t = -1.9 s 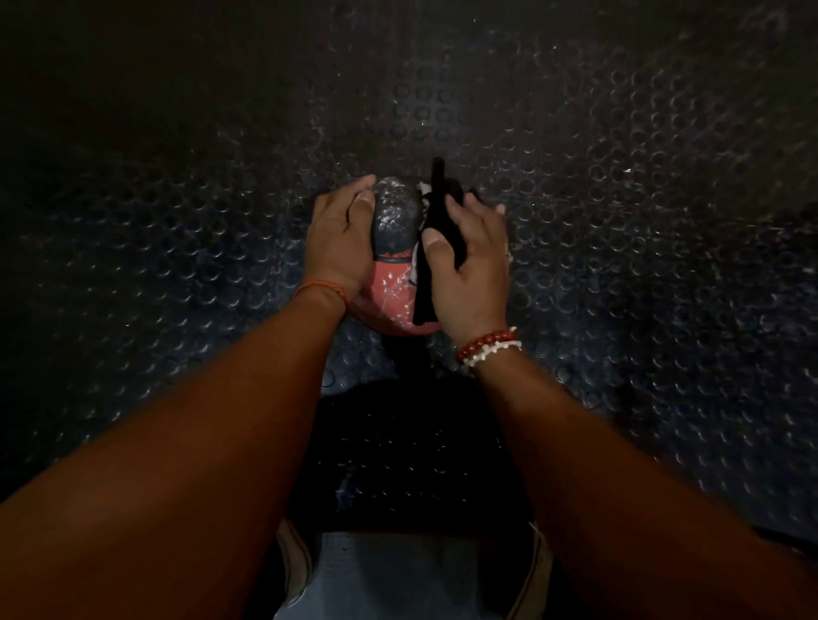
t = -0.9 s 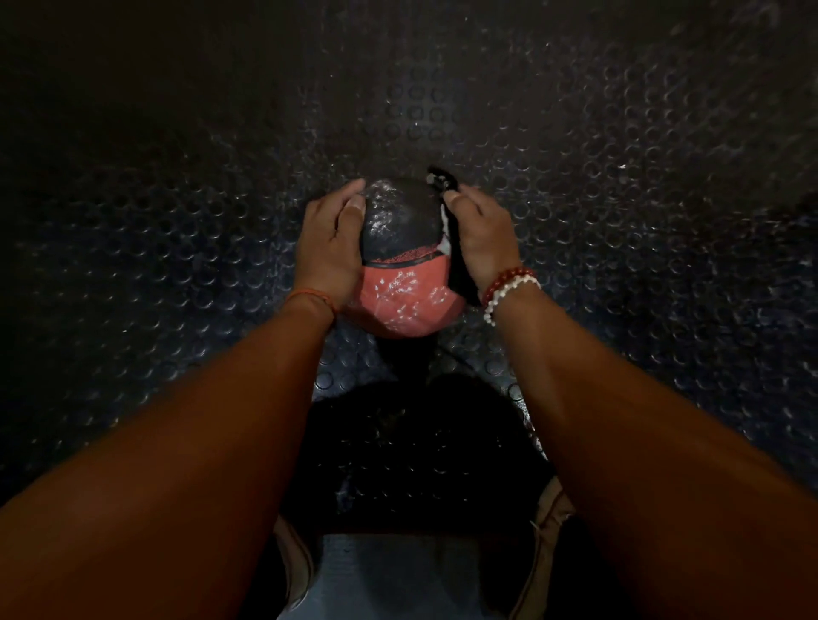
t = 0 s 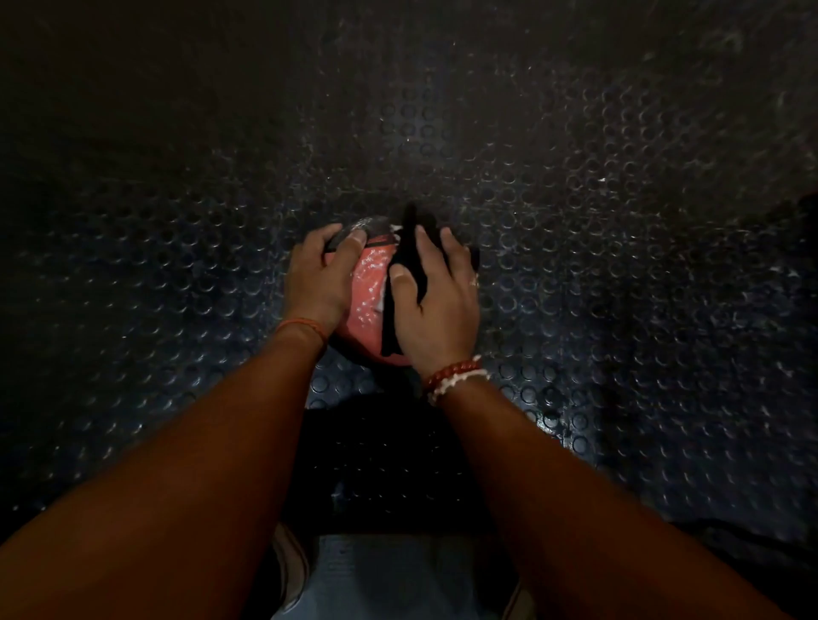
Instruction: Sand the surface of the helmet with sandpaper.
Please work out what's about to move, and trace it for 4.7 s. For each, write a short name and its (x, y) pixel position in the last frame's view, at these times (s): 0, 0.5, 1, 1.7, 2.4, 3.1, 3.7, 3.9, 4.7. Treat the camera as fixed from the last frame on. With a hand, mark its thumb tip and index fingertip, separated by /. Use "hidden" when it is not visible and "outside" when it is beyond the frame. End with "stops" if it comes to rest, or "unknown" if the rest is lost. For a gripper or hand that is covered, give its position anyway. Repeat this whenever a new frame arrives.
red and black ball: (382, 291) (388, 287) (396, 281) (398, 281) (400, 283) (399, 282) (395, 284) (393, 282) (401, 280)
black cloth with white markings: (414, 276) (453, 318) (439, 248) (462, 275) (462, 270) (451, 266) (464, 281) (444, 289) (446, 304)
left hand: (361, 233)/(349, 229) (361, 221)/(349, 225) (363, 217)/(357, 216) (362, 213)/(353, 218) stops
right hand: (398, 267)/(418, 228) (461, 269)/(438, 274) (437, 208)/(425, 225) (462, 242)/(445, 240) (456, 227)/(443, 236) (457, 234)/(443, 234) (448, 225)/(437, 243) (441, 268)/(458, 256) (458, 280)/(461, 284)

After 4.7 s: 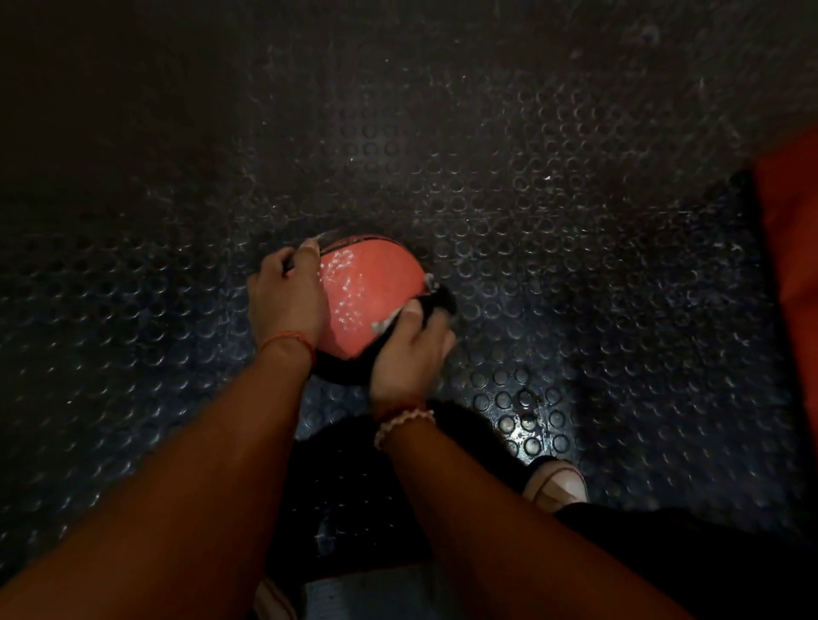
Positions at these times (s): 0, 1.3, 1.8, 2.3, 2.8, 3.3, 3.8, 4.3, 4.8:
red and black ball: (357, 306) (350, 308) (343, 310) (353, 307) (342, 295) (317, 302) (324, 296) (355, 278) (351, 283)
black cloth with white markings: (404, 325) (410, 285) (380, 293) (420, 334) (388, 325) (392, 302) (379, 268) (393, 319) (421, 284)
left hand: (304, 240)/(299, 248) (282, 255)/(290, 259) (283, 254)/(291, 256) (286, 243)/(297, 256) (294, 226)/(289, 235) (249, 250)/(265, 263) (266, 240)/(279, 249) (307, 197)/(302, 226) (305, 208)/(299, 228)
right hand: (411, 300)/(418, 301) (401, 244)/(391, 254) (376, 270)/(408, 251) (421, 286)/(393, 295) (401, 286)/(417, 292) (385, 265)/(368, 275) (367, 228)/(351, 239) (406, 291)/(412, 293) (410, 251)/(395, 264)

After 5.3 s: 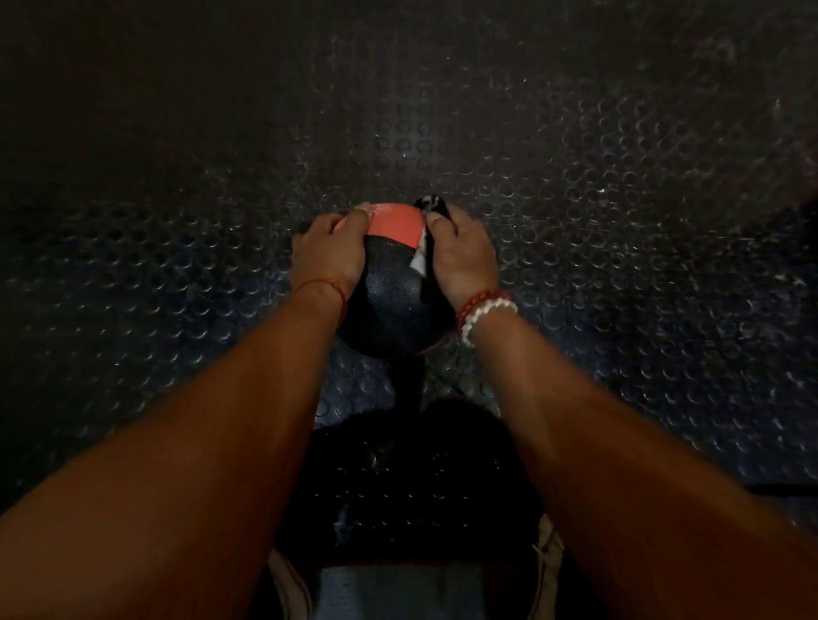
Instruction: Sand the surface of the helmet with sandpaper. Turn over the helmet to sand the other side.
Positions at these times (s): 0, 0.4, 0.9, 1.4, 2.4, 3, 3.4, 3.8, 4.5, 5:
red and black ball: (392, 281) (402, 293) (402, 304) (400, 313) (390, 308) (381, 315) (381, 316) (383, 321) (378, 323) (372, 322)
black cloth with white markings: (432, 253) (463, 330) (450, 268) (405, 281) (394, 266) (353, 269) (370, 283) (368, 295) (358, 298) (351, 297)
left hand: (365, 201)/(354, 217) (372, 221)/(351, 218) (355, 250)/(357, 232) (337, 268)/(344, 243) (438, 266)/(426, 225) (345, 235)/(351, 228) (373, 242)/(378, 229) (388, 287)/(398, 254) (378, 294)/(386, 259) (378, 291)/(378, 252)
right hand: (431, 208)/(423, 207) (473, 284)/(442, 287) (445, 229)/(439, 239) (417, 209)/(398, 228) (445, 271)/(437, 262) (427, 263)/(430, 250) (428, 258)/(436, 263) (429, 273)/(438, 266) (414, 268)/(423, 267) (421, 266)/(425, 269)

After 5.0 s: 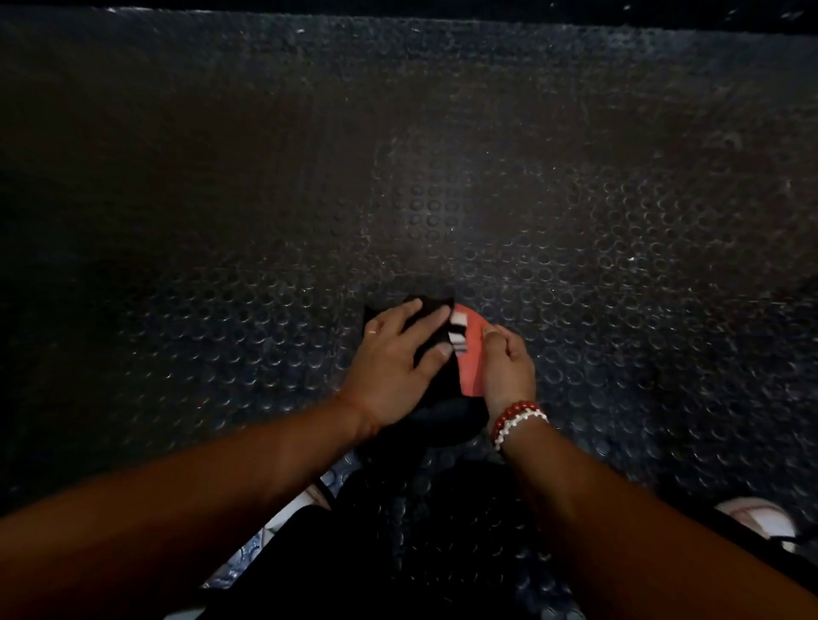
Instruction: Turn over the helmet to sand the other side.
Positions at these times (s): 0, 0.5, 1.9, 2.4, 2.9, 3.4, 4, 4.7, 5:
red and black ball: (435, 373) (440, 371) (440, 367) (430, 366) (428, 370) (418, 367) (413, 362) (418, 359) (422, 361)
black cloth with white markings: (419, 350) (392, 336) (393, 335) (389, 324) (427, 340) (403, 332) (378, 330) (375, 340) (428, 328)
left hand: (445, 345)/(441, 312) (408, 301)/(412, 325) (398, 299)/(404, 312) (419, 293)/(421, 313) (446, 306)/(453, 296) (415, 299)/(418, 292) (388, 293)/(392, 300) (377, 304)/(381, 298) (458, 315)/(456, 290)
right hand: (481, 324)/(480, 327) (489, 332)/(494, 329) (482, 317)/(486, 321) (470, 315)/(481, 315) (485, 327)/(478, 315) (482, 337)/(472, 336) (473, 332)/(466, 328) (482, 333)/(468, 331) (484, 340)/(468, 340)

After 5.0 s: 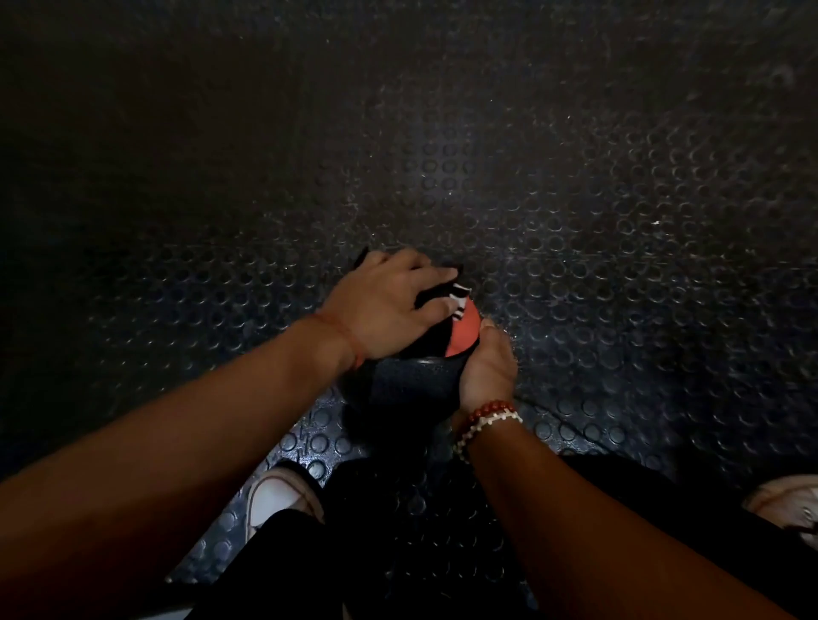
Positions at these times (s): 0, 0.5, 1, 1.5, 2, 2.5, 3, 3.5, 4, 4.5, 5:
red and black ball: (414, 348) (405, 343) (410, 331) (408, 327) (411, 358) (420, 350) (420, 342) (420, 343) (413, 343) (416, 348) (422, 347)
black cloth with white markings: (418, 313) (373, 296) (349, 311) (372, 298) (345, 328) (408, 331) (402, 318) (396, 298) (400, 306) (411, 315) (404, 335)
left hand: (452, 298)/(451, 267) (385, 258)/(388, 266) (360, 262)/(375, 271) (384, 269)/(384, 247) (363, 283)/(380, 310) (434, 340)/(439, 295) (423, 306)/(422, 273) (393, 264)/(397, 260) (423, 253)/(428, 258) (433, 283)/(438, 263) (432, 334)/(436, 297)
right hand: (485, 323)/(466, 323) (472, 314)/(459, 314) (476, 294)/(459, 306) (474, 292)/(460, 307) (474, 300)/(454, 325) (476, 296)/(470, 290) (473, 283)/(465, 291) (478, 287)/(474, 291) (471, 287)/(471, 291) (471, 299)/(471, 298) (480, 299)/(477, 299)

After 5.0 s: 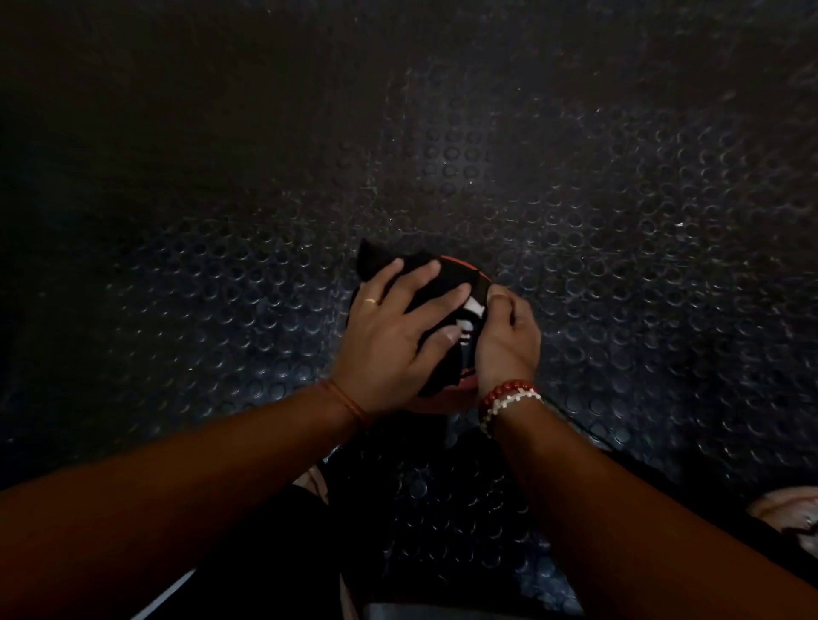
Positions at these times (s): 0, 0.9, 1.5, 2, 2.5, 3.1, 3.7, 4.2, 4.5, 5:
red and black ball: (435, 334) (439, 327) (440, 325) (439, 315) (434, 318) (432, 324) (423, 318) (423, 319) (426, 316) (430, 310)
black cloth with white markings: (419, 320) (428, 301) (406, 324) (387, 300) (441, 290) (438, 294) (430, 287) (403, 275) (429, 286) (378, 327)
left hand: (448, 321)/(454, 285) (447, 302)/(452, 263) (430, 321)/(421, 273) (369, 259)/(379, 256) (476, 261)/(481, 240) (463, 291)/(467, 258) (459, 267)/(455, 238) (403, 241)/(401, 234) (459, 295)/(458, 255) (354, 284)/(372, 292)
right hand: (497, 289)/(493, 290) (502, 284)/(490, 290) (504, 281)/(487, 295) (505, 270)/(489, 289) (507, 279)/(492, 291) (486, 274)/(475, 275) (491, 277)/(484, 271) (494, 280)/(486, 272) stops

